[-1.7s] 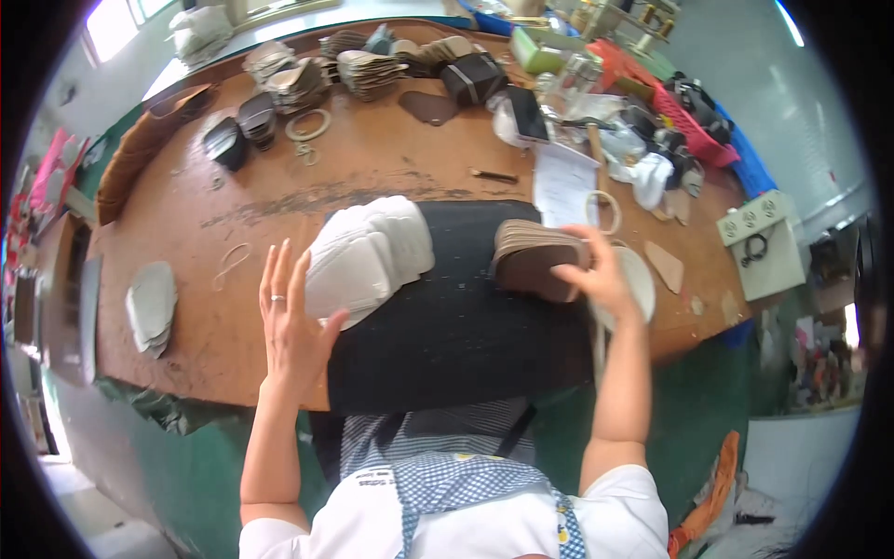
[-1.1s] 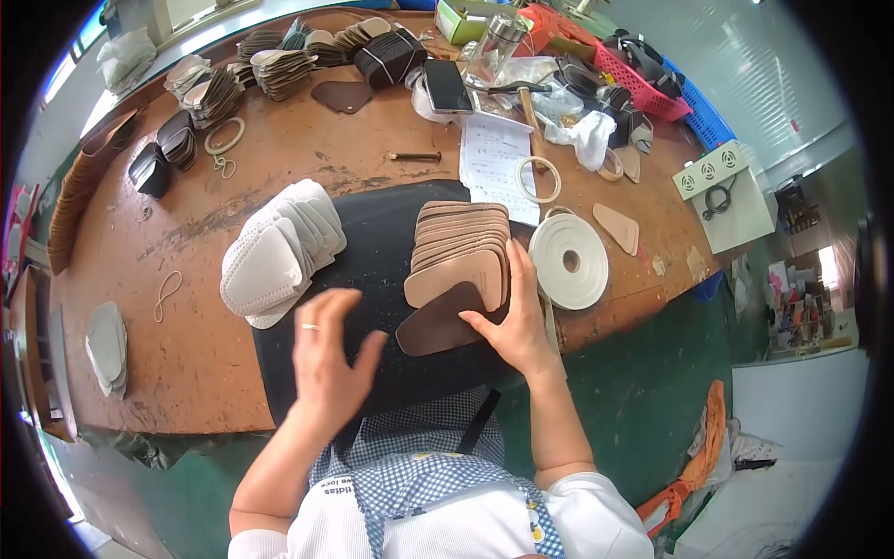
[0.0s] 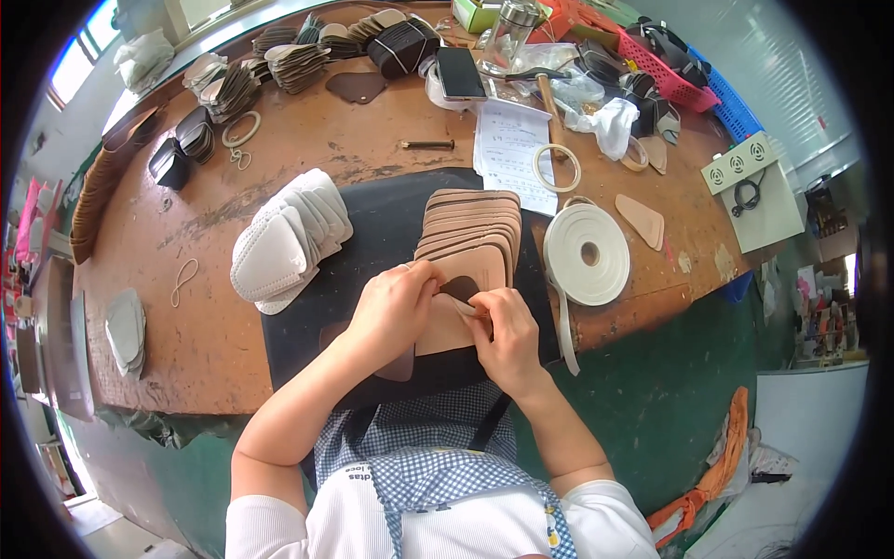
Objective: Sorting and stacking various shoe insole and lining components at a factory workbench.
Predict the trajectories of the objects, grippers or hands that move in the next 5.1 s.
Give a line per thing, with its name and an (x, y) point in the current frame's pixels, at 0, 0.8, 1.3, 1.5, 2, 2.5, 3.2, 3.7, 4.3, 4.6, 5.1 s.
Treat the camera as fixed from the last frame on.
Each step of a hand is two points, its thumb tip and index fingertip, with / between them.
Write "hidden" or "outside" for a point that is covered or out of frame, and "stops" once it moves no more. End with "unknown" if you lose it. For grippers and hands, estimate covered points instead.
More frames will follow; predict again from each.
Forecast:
stack of tan leather pieces: (444, 324) (469, 293) (534, 345) (542, 308) (503, 319) (506, 331) (470, 309) (480, 322) (553, 327) (528, 321) (469, 332)
left hand: (430, 286)/(434, 279) (497, 266)/(499, 245) (377, 286)/(375, 264) (430, 307)/(415, 276) (463, 317)/(458, 305) (407, 290)/(399, 275) (446, 275)/(442, 259) (440, 289)/(432, 270) (435, 298)/(430, 276) (418, 272)/(416, 257) (424, 280)/(421, 262)
right hand: (470, 315)/(472, 296) (511, 287)/(520, 265) (561, 316)/(560, 307) (577, 295)/(579, 281) (526, 313)/(527, 308) (523, 330)/(527, 312) (493, 320)/(500, 285) (501, 337)/(522, 314) (575, 319)/(582, 301) (550, 311)/(555, 296) (490, 315)/(499, 294)

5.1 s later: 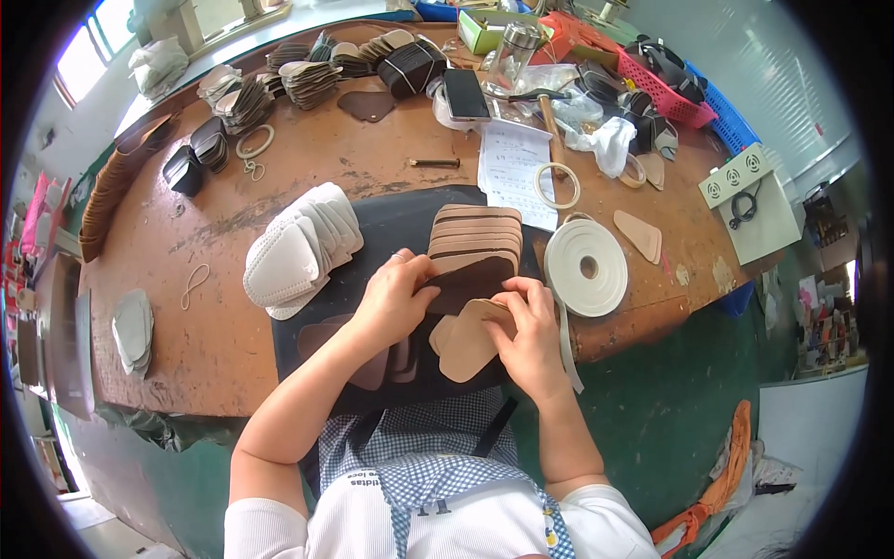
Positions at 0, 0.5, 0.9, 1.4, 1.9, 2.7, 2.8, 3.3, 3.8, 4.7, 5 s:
stack of dark brown leather pieces: (374, 358) (374, 358) (374, 358) (374, 358) (374, 358) (374, 358) (374, 358) (374, 358) (363, 339) (373, 319) (358, 338)
stack of tan leather pieces: (469, 340) (481, 311) (479, 315) (491, 336) (502, 349) (507, 360) (515, 363) (483, 315) (463, 306) (502, 341) (504, 333)
left hand: (426, 290)/(423, 273) (368, 294)/(369, 264) (437, 288)/(438, 271) (464, 319)/(468, 301) (441, 288)/(433, 272) (449, 312)/(444, 286) (450, 313)/(443, 289) (344, 341)/(349, 287) (353, 358)/(322, 297) (382, 319)/(363, 257) (447, 288)/(447, 249)
right hand: (489, 323)/(498, 302) (500, 309)/(518, 271) (493, 320)/(515, 277) (504, 334)/(527, 290) (517, 343)/(521, 325) (520, 362)/(531, 330) (527, 362)/(536, 317) (503, 312)/(515, 289) (477, 309)/(498, 267) (513, 345)/(533, 309) (512, 338)/(524, 323)

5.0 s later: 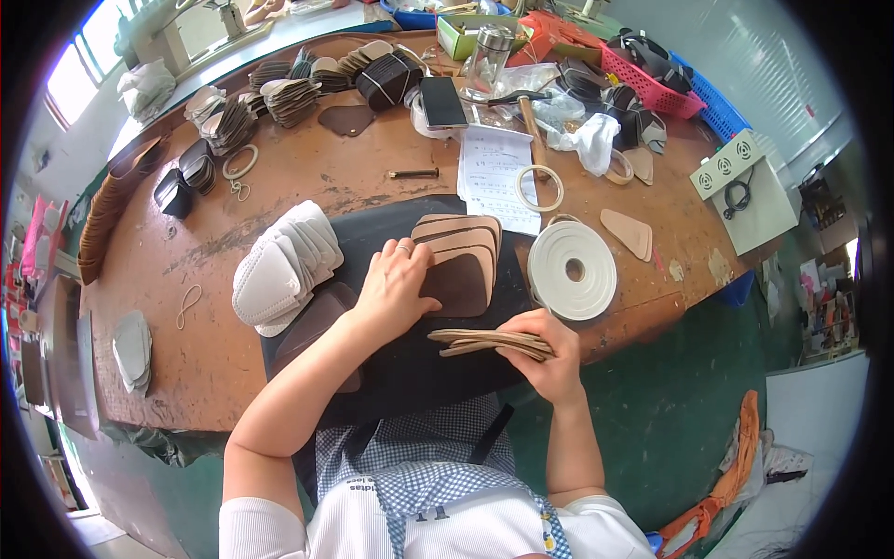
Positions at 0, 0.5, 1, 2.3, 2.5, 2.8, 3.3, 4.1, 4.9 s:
stack of dark brown leather pieces: (319, 331) (319, 331) (319, 331) (319, 331) (319, 331) (319, 331) (331, 342) (316, 330) (341, 337)
stack of tan leather pieces: (489, 342) (469, 305) (471, 349) (450, 289) (474, 330) (474, 330) (492, 328) (488, 332) (468, 236)
left hand: (432, 300)/(430, 262) (329, 313)/(322, 276) (426, 313)/(417, 291) (422, 243)/(422, 229) (439, 265)/(432, 240) (382, 274)/(373, 259) (312, 340)/(305, 321) (454, 320)/(447, 302) (327, 342)/(320, 321)
right hand: (497, 347)/(508, 332) (482, 307)/(490, 288) (479, 353)/(486, 336) (468, 291)/(480, 269) (481, 339)/(499, 312) (481, 339)/(483, 317) (498, 333)/(505, 316) (491, 346)/(503, 327) (481, 236)/(517, 194)

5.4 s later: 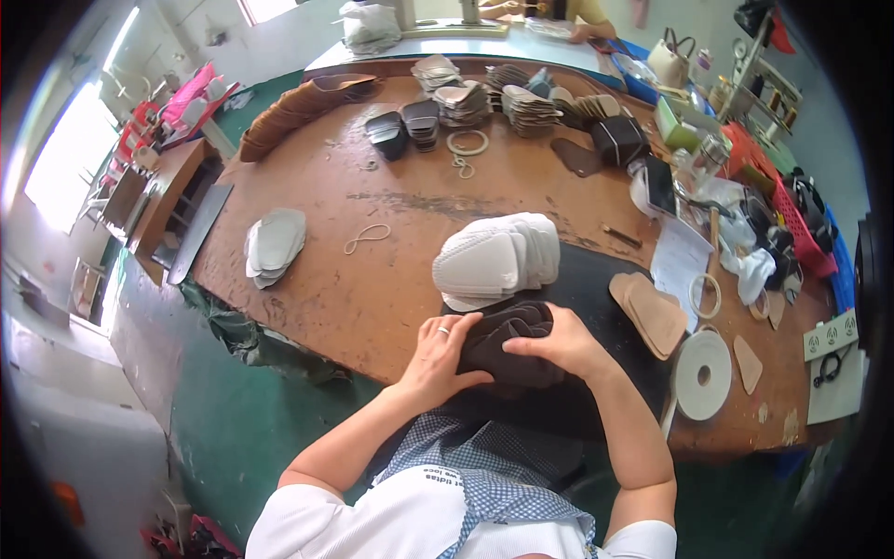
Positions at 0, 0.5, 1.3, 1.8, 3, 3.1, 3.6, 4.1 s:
stack of dark brown leather pieces: (508, 344) (529, 351) (551, 370) (550, 391) (414, 222) (414, 215) (401, 227) (401, 229)
left hand: (486, 376)/(477, 312) (509, 378)/(506, 317) (522, 405)/(533, 337) (526, 423)/(554, 358) (413, 222)/(385, 221) (404, 212)/(385, 214) (398, 223)/(386, 232) (427, 117)/(406, 146)
right hand: (510, 344)/(525, 312) (528, 370)/(547, 317) (535, 380)/(557, 345) (532, 400)/(554, 368) (553, 366)/(557, 353) (553, 366)/(557, 353) (550, 363)/(554, 350) (563, 360)/(562, 359)

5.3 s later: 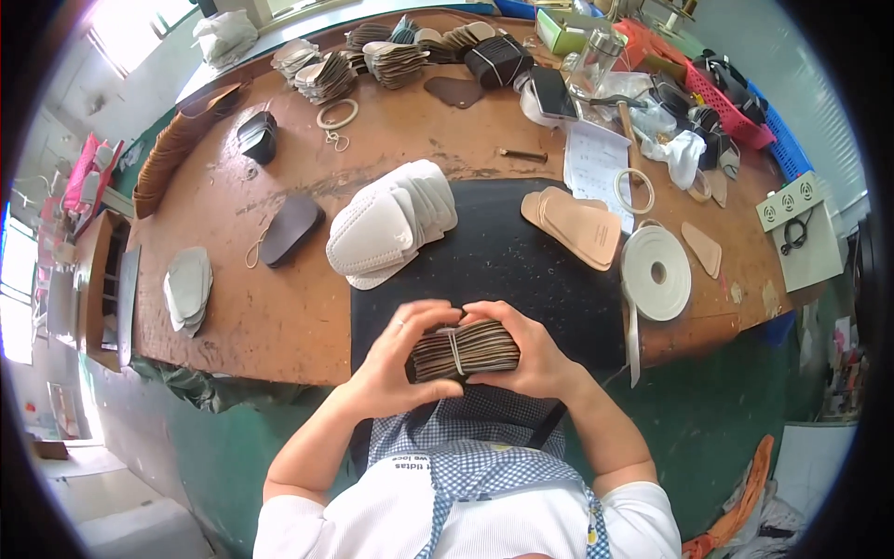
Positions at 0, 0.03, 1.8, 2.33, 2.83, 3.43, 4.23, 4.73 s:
thick bundle of brown and tan leather pieces: (464, 351) (464, 352) (465, 307) (457, 298) stops
rubber band: (455, 352) (455, 353) hidden (290, 150) stops
dark brown leather piece: hidden hidden (462, 328) (457, 332) (465, 344) (398, 329) (270, 316) (270, 316)
tan leather piece: hidden hidden hidden hidden (468, 310) (448, 342) (542, 331) (556, 320)
dark brown leather piece: hidden hidden hidden hidden hidden hidden (445, 337) (383, 330)
left hand: (458, 391)/(454, 317) (457, 389)/(457, 326) (266, 235)/(256, 217) (444, 352)/(440, 312) (436, 349)/(437, 332) (359, 341)/(350, 331) (421, 352)/(407, 332) (362, 347)/(349, 338)
right hand: (470, 379)/(467, 307) (470, 381)/(467, 308) (482, 328)/(494, 256) (480, 347)/(513, 265) (509, 325)/(506, 311) (468, 343)/(485, 313) (562, 320)/(570, 300) (478, 341)/(497, 316)

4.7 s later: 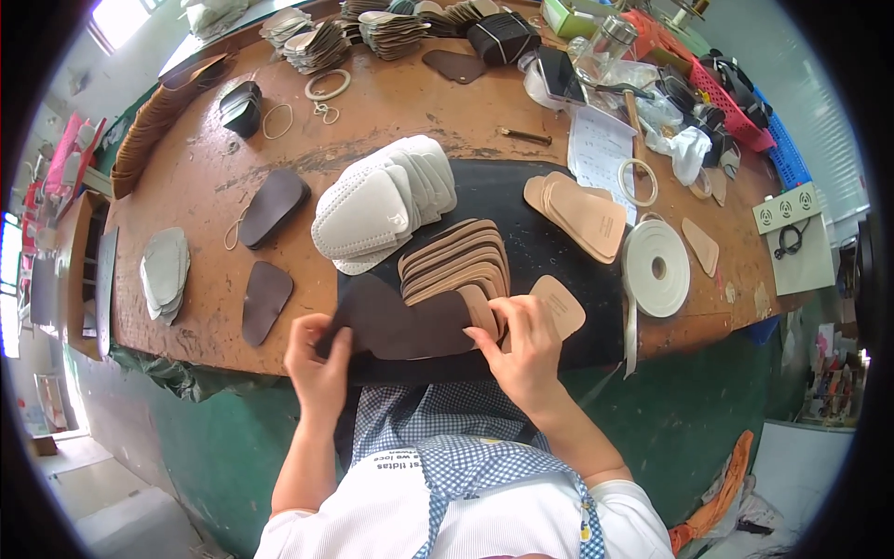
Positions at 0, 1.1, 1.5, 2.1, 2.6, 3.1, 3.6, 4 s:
dark brown leather piece: (374, 316) (356, 297) (315, 332) (272, 286) stops
tan leather piece: hidden (448, 334) (438, 339) (436, 340) (483, 344) (531, 325) stops
dark brown leather piece: hidden hidden hidden hidden (434, 333) (442, 330) (256, 301) (250, 310)
tan leather piece: hidden hidden hidden hidden hidden (474, 302) (444, 325) (476, 327)
left hand: (351, 332)/(337, 322) (336, 325)/(324, 309) (303, 355)/(291, 348) (331, 271)/(323, 233) (294, 347)/(292, 349) (420, 352)/(406, 316) (267, 317)/(251, 299) (420, 339)/(406, 309)
right hand: (475, 328)/(496, 304) (486, 328)/(500, 310) (471, 337)/(491, 321) (468, 339)/(489, 336) (522, 323)/(536, 309) (531, 318)/(541, 308) (478, 320)/(495, 303) (534, 303)/(542, 296)

